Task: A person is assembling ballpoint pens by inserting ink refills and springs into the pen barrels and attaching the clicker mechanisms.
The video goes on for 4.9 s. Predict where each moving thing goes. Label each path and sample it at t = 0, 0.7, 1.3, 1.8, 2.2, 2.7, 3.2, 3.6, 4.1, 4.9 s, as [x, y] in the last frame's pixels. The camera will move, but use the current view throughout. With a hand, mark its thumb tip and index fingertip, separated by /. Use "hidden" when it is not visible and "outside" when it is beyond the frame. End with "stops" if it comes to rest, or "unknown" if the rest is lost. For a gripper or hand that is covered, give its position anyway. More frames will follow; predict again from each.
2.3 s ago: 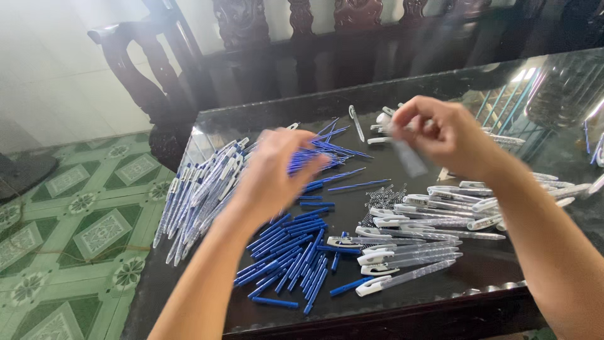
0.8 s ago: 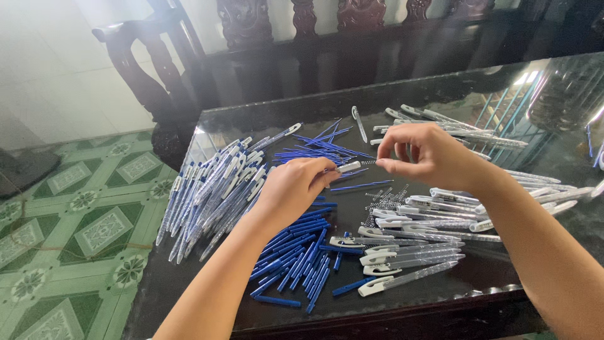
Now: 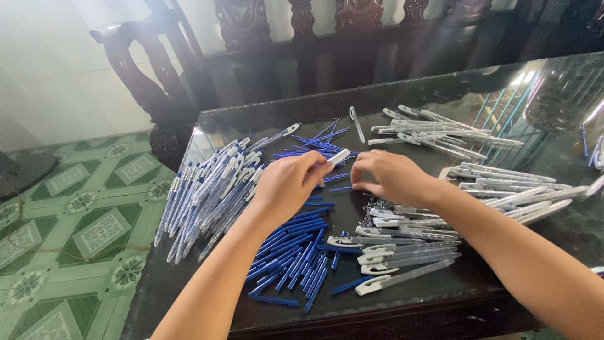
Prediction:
clear pen barrel with white clip: [324, 166] [329, 169] [320, 177] [306, 173] [296, 168] [301, 165] [305, 168] [307, 171] [317, 177] [313, 181]
thin blue ink refill: [351, 187] [390, 121] [374, 140] [342, 155] hidden hidden hidden hidden hidden hidden
blue clicker tube: [319, 204] [319, 204] [319, 204] [319, 204] [317, 210] [331, 206] [372, 148] [357, 153] [348, 170] [345, 175]
left hand: [327, 168]/[328, 168] [328, 172]/[335, 167] [341, 168]/[355, 165] [330, 163]/[336, 168] [321, 152]/[326, 157] [320, 152]/[325, 160] [325, 158]/[329, 164] [327, 161]/[331, 165] [342, 179]/[345, 169] [346, 187]/[338, 144]
right hand: [356, 188]/[360, 184] [386, 120]/[385, 117] [360, 151]/[361, 146] [336, 184]/[331, 155] [336, 212]/[337, 205] [339, 206]/[345, 199] [377, 150]/[367, 157] [373, 153]/[367, 161] [351, 174]/[347, 168] [348, 175]/[353, 183]

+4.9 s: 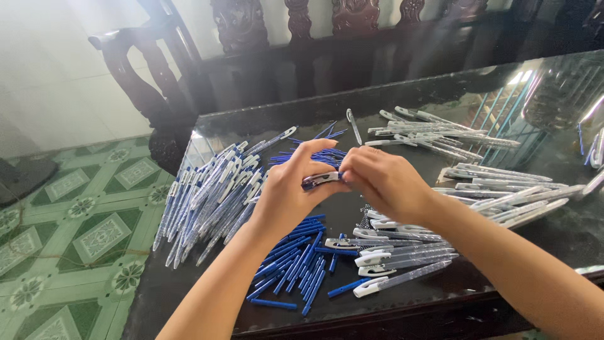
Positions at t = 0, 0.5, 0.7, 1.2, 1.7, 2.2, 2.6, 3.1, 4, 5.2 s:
clear pen barrel with white clip: [310, 182] [315, 178] [320, 180] [318, 181] [320, 172] [319, 174] [317, 179] [317, 181] [320, 173] hidden
blue clicker tube: [341, 176] hidden hidden hidden [348, 162] hidden hidden hidden hidden hidden
left hand: [342, 188]/[333, 145] [336, 179]/[345, 140] [337, 182]/[347, 144] [337, 182]/[349, 146] [336, 172]/[338, 127] [339, 175]/[341, 130] [339, 178]/[344, 136] [342, 180]/[349, 139] [336, 173]/[340, 129] [355, 194]/[355, 158]
right hand: [344, 176]/[350, 184] [351, 170]/[358, 178] [348, 167]/[363, 189] [346, 160]/[371, 200] [351, 163]/[357, 168] [350, 162]/[362, 179] [349, 159]/[366, 188] [348, 155]/[369, 194] [350, 165]/[360, 175] [355, 162]/[363, 147]

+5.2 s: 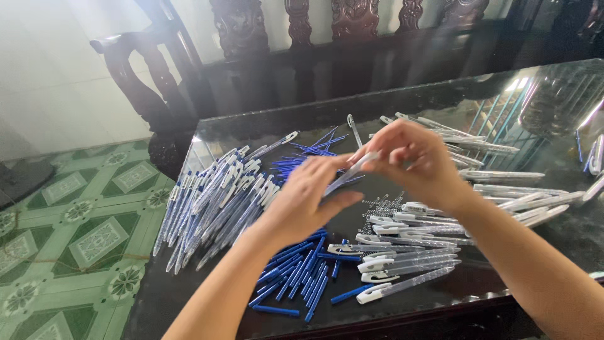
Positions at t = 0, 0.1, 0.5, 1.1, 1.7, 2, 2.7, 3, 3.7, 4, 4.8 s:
clear pen barrel with white clip: [349, 173] [346, 173] [313, 176] [324, 182] [325, 187] [322, 180] [325, 182] [325, 182] [326, 195] [328, 198] [325, 185]
small metal spring: hidden hidden hidden [361, 170] [348, 179] [341, 183] [345, 182] [347, 181] [355, 174] [363, 193] [354, 176]
left hand: [356, 198]/[355, 163] [343, 185]/[350, 178] [308, 178]/[316, 176] [324, 183]/[329, 184] [347, 198]/[344, 184] [346, 195]/[343, 176] [333, 186]/[339, 180] [330, 186]/[336, 179] [330, 204]/[324, 207] [339, 208]/[334, 207] [341, 188]/[336, 195]
right hand: [355, 167]/[364, 152] [351, 173]/[358, 153] [363, 200]/[370, 198] [361, 162]/[353, 158] [354, 184]/[349, 183] [356, 186]/[352, 181] [353, 188]/[349, 185] [358, 172]/[356, 172] [365, 176]/[371, 174] [378, 190]/[377, 192] [364, 177]/[363, 177]

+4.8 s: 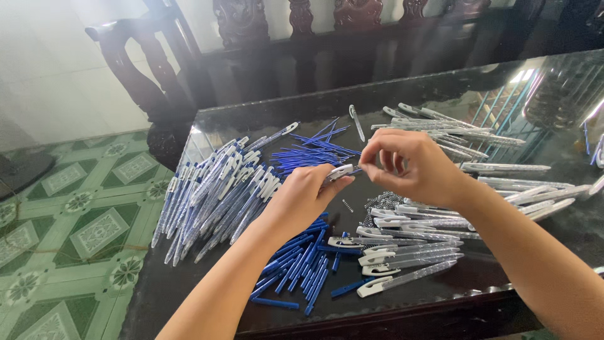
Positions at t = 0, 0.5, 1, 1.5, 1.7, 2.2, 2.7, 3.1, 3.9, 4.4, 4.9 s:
clear pen barrel with white clip: [327, 178] [317, 165] [321, 169] [324, 173] [328, 177] [319, 192] [286, 184] [286, 167] [298, 171] [303, 167] [315, 168]
thin blue ink refill: hidden hidden hidden [379, 99] [391, 116] [370, 149] [302, 109] [312, 106] [342, 133] [352, 138] [349, 150]
blue clicker tube: hidden hidden hidden hidden hidden hidden hidden [313, 206] [372, 139] [403, 107] [387, 127]
left hand: [343, 181]/[338, 188] [333, 161]/[322, 188] [336, 163]/[328, 191] [345, 166]/[334, 194] [349, 176]/[337, 199] [335, 151]/[347, 182] [292, 127]/[307, 136] [297, 130]/[309, 142] [327, 152]/[331, 164] [325, 160]/[327, 166] [330, 165]/[334, 162]
right hand: [367, 170]/[366, 170] [353, 181]/[344, 176] [355, 181]/[363, 176] [373, 136]/[366, 138] [358, 151]/[356, 146] [334, 184]/[331, 170] [323, 214]/[315, 201] [324, 214]/[329, 208] [367, 150]/[362, 141] [403, 112]/[397, 109] [375, 134]/[376, 127]

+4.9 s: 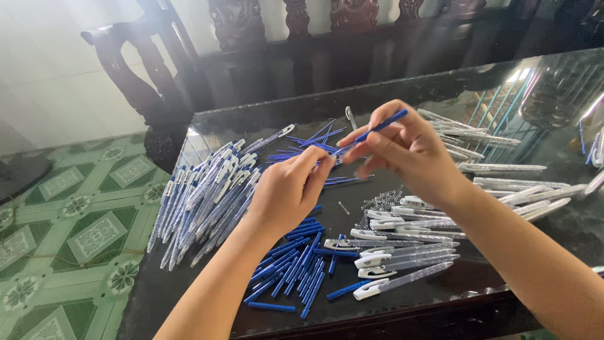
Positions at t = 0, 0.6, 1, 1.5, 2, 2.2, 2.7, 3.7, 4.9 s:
clear pen barrel with white clip: [311, 168] [315, 163] [321, 172] [318, 167] [328, 168] [283, 147] hidden hidden hidden
thin blue ink refill: [344, 149] [375, 128] hidden hidden hidden hidden hidden hidden hidden
blue clicker tube: [381, 127] [425, 93] [371, 142] [352, 151] hidden hidden hidden hidden hidden
clear pen barrel with white clip: hidden hidden hidden hidden hidden hidden hidden [314, 152] [328, 162]
left hand: [327, 165]/[330, 162] [327, 164]/[337, 142] [339, 176]/[340, 155] [333, 170]/[339, 157] [332, 177]/[338, 153] [281, 160]/[279, 154] [235, 165]/[215, 168] [313, 138]/[327, 150] [342, 160]/[339, 160]
right hand: [370, 133]/[370, 126] [402, 104]/[406, 100] [350, 159]/[356, 141] [359, 149]/[346, 145] [360, 150]/[363, 161] [366, 137]/[367, 141] [416, 136]/[415, 119] [347, 185]/[343, 182] [384, 135]/[376, 141]

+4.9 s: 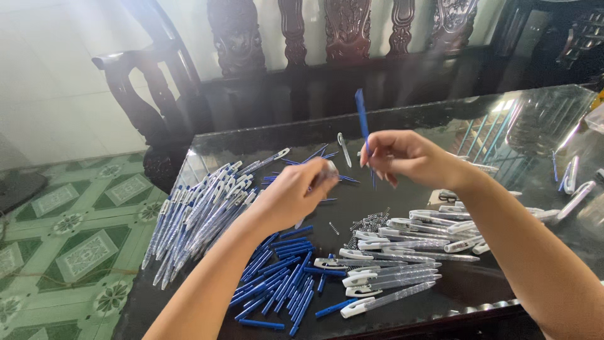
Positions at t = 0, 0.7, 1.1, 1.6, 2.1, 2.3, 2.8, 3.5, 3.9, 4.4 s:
small metal spring: [333, 228] [333, 228] [333, 228] [337, 202] [342, 175] [342, 170] [347, 175] [355, 157] hidden hidden
clear pen barrel with white clip: [319, 184] [310, 171] [319, 177] [318, 196] [311, 177] [309, 176] [311, 172] [332, 178] [332, 181] [326, 189]
blue refill with clicker tube: [365, 137] [342, 180] [349, 158] [363, 147] [379, 125] [381, 124] [372, 133] [398, 115] [362, 138] [349, 157]
left hand: [332, 183]/[330, 183] [339, 168]/[336, 177] [335, 190]/[334, 180] [332, 206]/[331, 201] [336, 179]/[339, 174] [338, 174]/[340, 171] [341, 162]/[337, 167] [346, 175]/[351, 180] [344, 176]/[355, 175] [346, 169]/[357, 174]
right hand: [369, 162]/[363, 167] [344, 187]/[347, 197] [355, 165]/[352, 174] [358, 150]/[354, 157] [373, 126]/[367, 131] [372, 127]/[366, 130] [370, 131]/[363, 139] [394, 115]/[385, 118] [342, 154]/[339, 157] [363, 136]/[353, 128]

